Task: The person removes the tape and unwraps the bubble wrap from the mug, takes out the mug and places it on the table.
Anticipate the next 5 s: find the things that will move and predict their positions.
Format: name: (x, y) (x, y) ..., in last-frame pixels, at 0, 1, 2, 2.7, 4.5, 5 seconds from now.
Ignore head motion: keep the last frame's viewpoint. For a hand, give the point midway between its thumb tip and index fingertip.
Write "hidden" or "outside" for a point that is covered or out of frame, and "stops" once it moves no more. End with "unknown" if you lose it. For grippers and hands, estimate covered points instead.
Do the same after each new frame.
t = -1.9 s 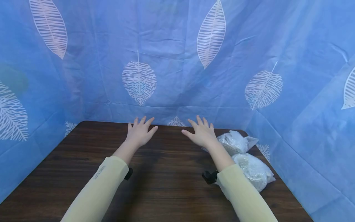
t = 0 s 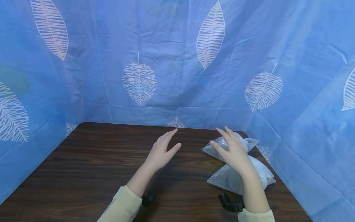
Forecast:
bubble wrap sheet: (237, 176) (237, 176) (237, 176) (237, 176) (249, 178) (249, 178)
left hand: (184, 136) (201, 146) (219, 155) (229, 163) (240, 168) (241, 167)
right hand: (218, 135) (251, 139) (270, 155) (271, 161) (268, 168) (266, 168)

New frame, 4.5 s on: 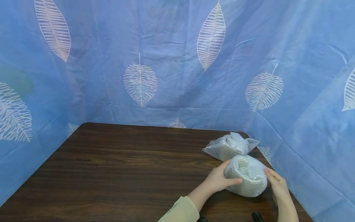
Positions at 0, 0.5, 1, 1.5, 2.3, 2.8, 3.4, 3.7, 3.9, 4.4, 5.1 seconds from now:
bubble wrap sheet: (246, 176) (246, 176) (245, 175) (243, 173) (233, 171) (223, 167) (211, 161) (205, 156) (201, 153) (192, 149) (180, 149)
white ceramic mug: (244, 174) (244, 174) (242, 173) (240, 172) (231, 169) (221, 165) (209, 159) (204, 155) (200, 152) (191, 148) (180, 148)
left hand: (241, 168) (241, 168) (239, 167) (238, 165) (228, 162) (219, 159) (207, 154) (202, 149) (197, 147) (189, 143) (176, 143)
right hand: (269, 168) (267, 168) (264, 167) (263, 165) (254, 161) (244, 158) (232, 152) (226, 147) (222, 144) (213, 139) (200, 139)

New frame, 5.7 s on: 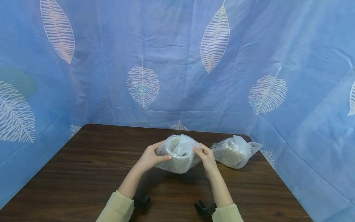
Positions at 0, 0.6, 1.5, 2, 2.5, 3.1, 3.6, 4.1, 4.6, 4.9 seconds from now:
right hand: (197, 146) (195, 147) (192, 148) (193, 147) (193, 144) (183, 146) (179, 150) (179, 153) stops

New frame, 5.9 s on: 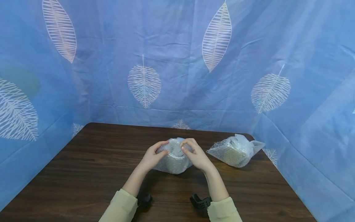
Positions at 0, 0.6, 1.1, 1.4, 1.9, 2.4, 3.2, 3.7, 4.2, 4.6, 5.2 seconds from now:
left hand: (173, 146) (173, 146) (173, 146) (172, 146) (170, 145) (169, 143) (159, 138) (156, 145) (157, 143) (158, 144) (162, 141)
right hand: (185, 148) (184, 142) (188, 143) (190, 145) (190, 148) (190, 149) (189, 150) (190, 150) (190, 150) (193, 149) (196, 147)

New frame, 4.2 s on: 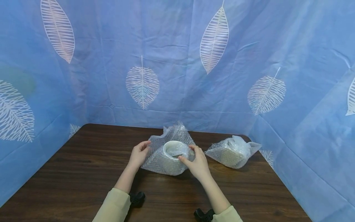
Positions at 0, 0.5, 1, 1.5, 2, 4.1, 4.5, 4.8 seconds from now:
left hand: (155, 144) (156, 145) (160, 142) (166, 145) (170, 149) (158, 156) (152, 149) (151, 151)
right hand: (188, 151) (190, 150) (194, 148) (201, 145) (205, 144) (218, 150) (215, 153) (209, 156)

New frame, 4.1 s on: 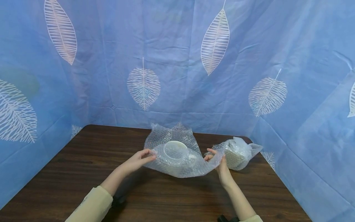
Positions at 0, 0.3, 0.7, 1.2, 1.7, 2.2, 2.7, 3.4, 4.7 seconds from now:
bubble wrap sheet: (179, 155) (179, 156) (178, 156) (179, 157) (178, 157) (178, 156) (178, 159) (178, 167) (178, 171)
white ceramic mug: (176, 156) (176, 156) (176, 156) (176, 156) (176, 156) (176, 154) (175, 152) (175, 150) (175, 149)
left hand: (159, 157) (153, 150) (152, 152) (152, 153) (153, 152) (153, 153) (155, 154) (156, 161) (154, 165)
right hand: (219, 151) (216, 154) (209, 157) unknown

